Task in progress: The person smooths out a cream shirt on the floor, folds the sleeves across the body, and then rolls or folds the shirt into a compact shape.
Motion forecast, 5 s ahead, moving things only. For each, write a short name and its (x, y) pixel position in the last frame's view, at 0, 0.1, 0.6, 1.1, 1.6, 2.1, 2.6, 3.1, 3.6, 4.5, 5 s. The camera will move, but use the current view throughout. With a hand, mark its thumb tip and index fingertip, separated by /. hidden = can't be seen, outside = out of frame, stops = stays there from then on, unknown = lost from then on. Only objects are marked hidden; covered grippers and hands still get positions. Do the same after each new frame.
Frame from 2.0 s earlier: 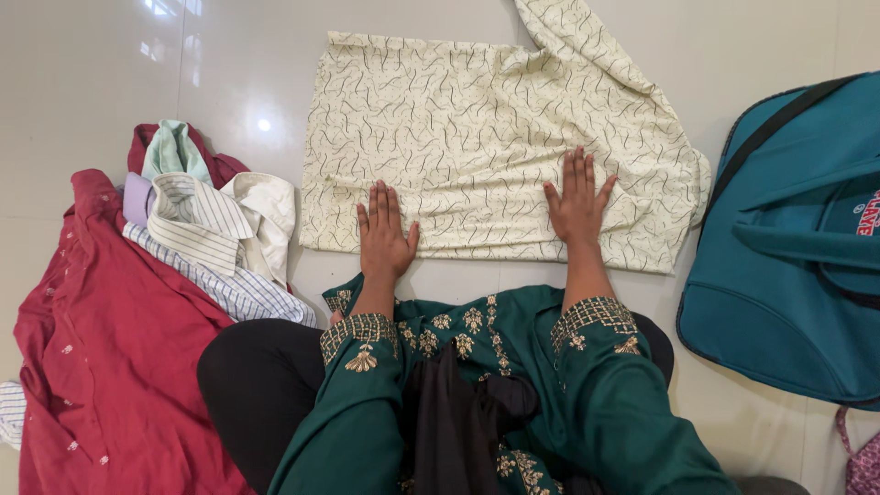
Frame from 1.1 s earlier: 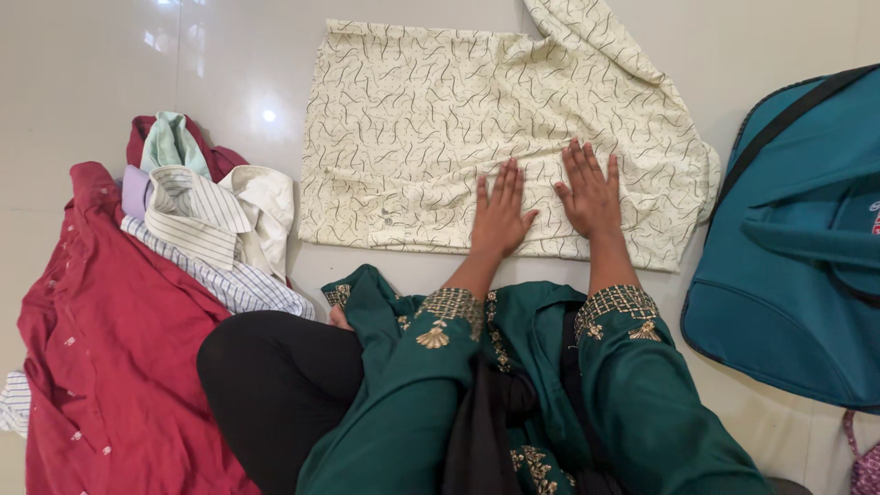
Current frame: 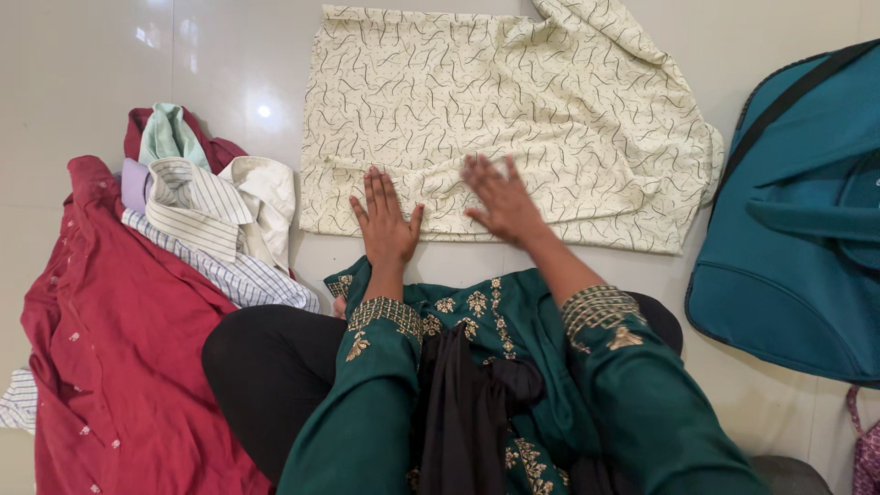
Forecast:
cream patterned shirt: (506, 128) (506, 128) (506, 128) (506, 128) (506, 128) (506, 128) (506, 128) (506, 128) (506, 128) (515, 94) (516, 86)
right hand: (465, 211)/(465, 167) (462, 219)/(460, 176) (567, 175)/(587, 140) (552, 170)/(567, 134) (571, 168)/(591, 134) (608, 164)/(632, 137) (594, 169)/(604, 127) (605, 230)/(614, 190) (636, 164)/(645, 134) (668, 16)/(699, 1) (710, 2)/(707, 21)

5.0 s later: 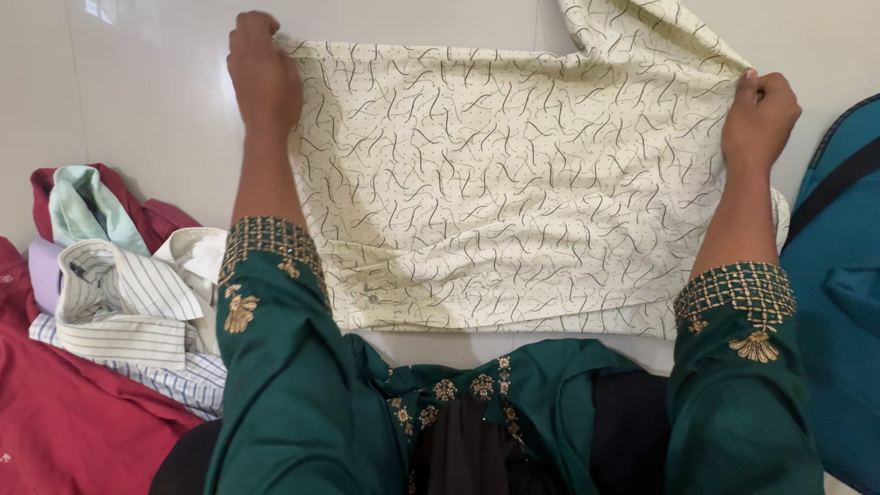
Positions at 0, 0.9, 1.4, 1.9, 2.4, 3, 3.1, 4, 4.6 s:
cream patterned shirt: (520, 182) (515, 171) (499, 200) stops
left hand: (274, 56)/(278, 27) (259, 55)/(265, 31) (368, 114)/(339, 65) (336, 141)/(294, 91) (339, 143)/(294, 93) (338, 145)/(294, 95) (337, 144)/(295, 94) (632, 159)/(629, 103) (578, 144)/(562, 92)
right hand: (752, 77)/(748, 96) (767, 67)/(763, 83) (655, 98)/(656, 75) (529, 165)/(553, 108) (665, 146)/(705, 101) (676, 140)/(685, 102) (677, 139)/(692, 95) (667, 142)/(686, 100) (662, 146)/(678, 103)

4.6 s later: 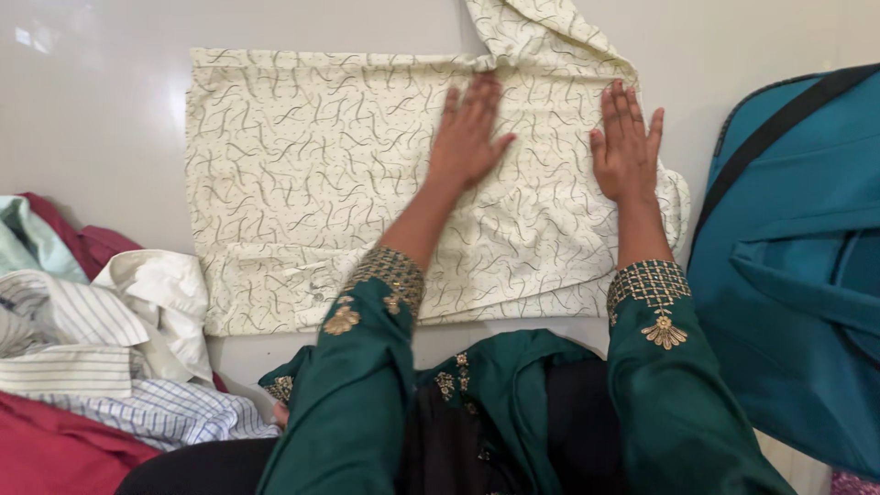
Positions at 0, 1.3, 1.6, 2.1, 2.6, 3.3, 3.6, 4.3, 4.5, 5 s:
cream patterned shirt: (433, 186) (433, 186) (433, 186) (433, 186) (433, 186) (439, 181) (447, 167) (439, 189) (442, 223) (457, 260)
left hand: (516, 132)/(498, 82) (371, 150)/(345, 103) (265, 145)/(221, 95) (248, 146)/(203, 98) (249, 145)/(203, 98) (208, 71)/(204, 45) (202, 45)/(202, 17) (172, 71)/(174, 69) (169, 136)/(172, 136) (227, 245)/(232, 243)
right hand: (596, 132)/(607, 90) (596, 133)/(611, 90) (597, 133)/(611, 90) (597, 130)/(613, 87) (596, 131)/(612, 90) (633, 71)/(647, 57) (630, 49)/(637, 50) (663, 70)/(660, 65) (666, 124)/(670, 116) (651, 204)/(652, 209)

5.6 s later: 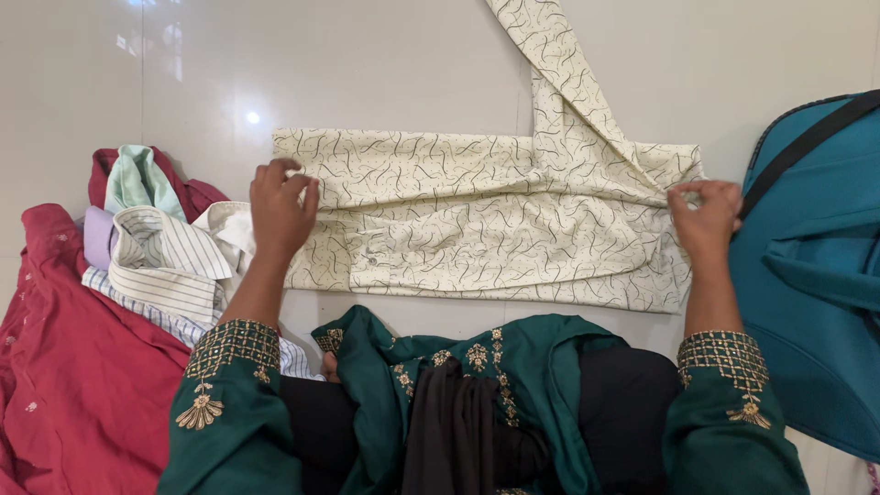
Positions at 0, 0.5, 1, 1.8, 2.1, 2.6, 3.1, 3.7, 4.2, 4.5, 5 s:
cream patterned shirt: (495, 212) (497, 212) (499, 203) (493, 218) (485, 231) (494, 229) (495, 230) (489, 218) (496, 216) (501, 228) (503, 217)
left hand: (314, 183)/(310, 184) (338, 168)/(346, 152) (351, 173)/(347, 148) (354, 179)/(349, 154) (371, 189)/(362, 166) (474, 278)/(465, 230) (445, 401)/(423, 398) (461, 241)/(446, 197) (401, 216)/(396, 192) (264, 203)/(267, 200) (312, 190)/(300, 200)
right hand: (671, 195)/(678, 193) (505, 145)/(499, 143) (586, 84)/(589, 78) (467, 302)/(473, 265) (496, 305)/(496, 298) (624, 251)/(628, 244) (646, 216)/(660, 200) (669, 205)/(675, 206) (672, 204)/(693, 199) (673, 205)/(696, 197) (665, 208)/(688, 193)

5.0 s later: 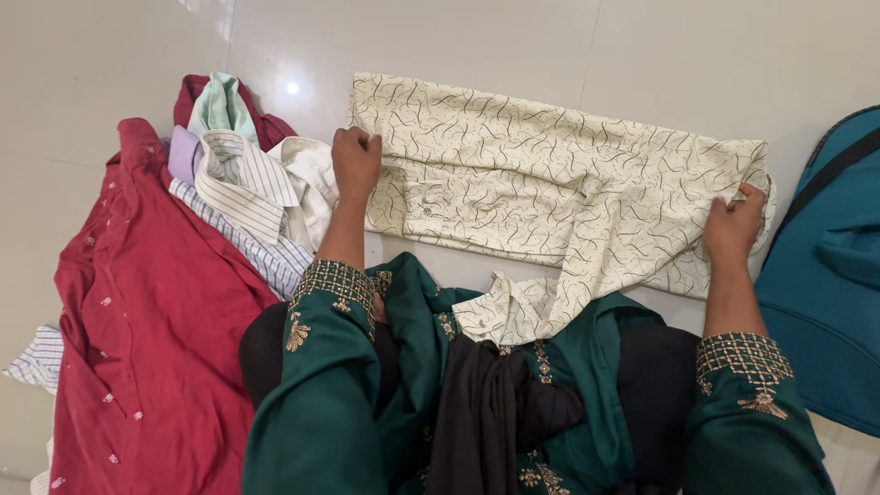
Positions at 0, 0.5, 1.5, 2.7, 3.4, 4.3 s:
left hand: (379, 138)/(366, 146) (367, 135)/(361, 143) (449, 115)/(438, 92) (440, 116)/(412, 76) (584, 137)/(579, 98) (420, 107)/(400, 67)
right hand: (719, 200)/(745, 187) (725, 193)/(746, 178) (683, 149)/(696, 127) (676, 153)/(711, 128) stops

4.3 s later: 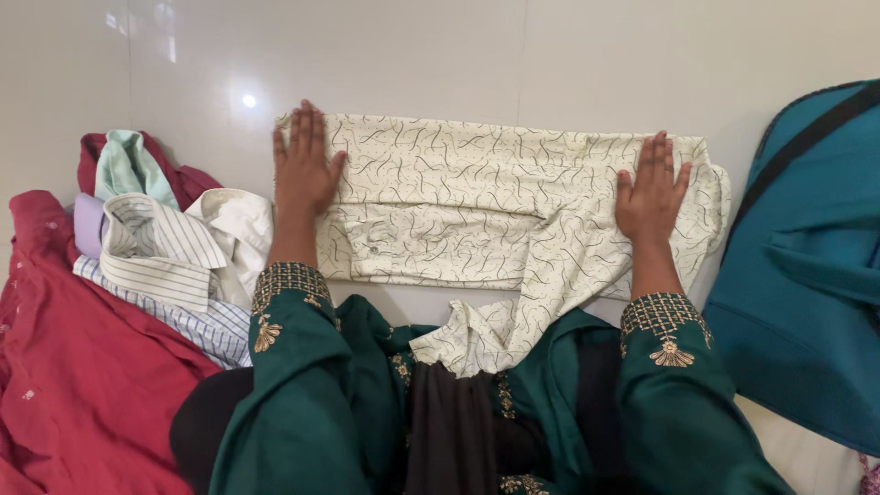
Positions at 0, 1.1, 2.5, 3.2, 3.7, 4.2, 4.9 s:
left hand: (345, 149)/(317, 108) (329, 154)/(296, 107) (322, 149)/(291, 102) (322, 149)/(291, 103) (322, 150)/(290, 103) (323, 152)/(292, 106) (440, 162)/(415, 119)
right hand: (621, 171)/(651, 138) (573, 147)/(605, 105) (604, 154)/(632, 114) (632, 155)/(671, 119) (627, 160)/(668, 126) (627, 160)/(670, 124) (619, 175)/(647, 144)

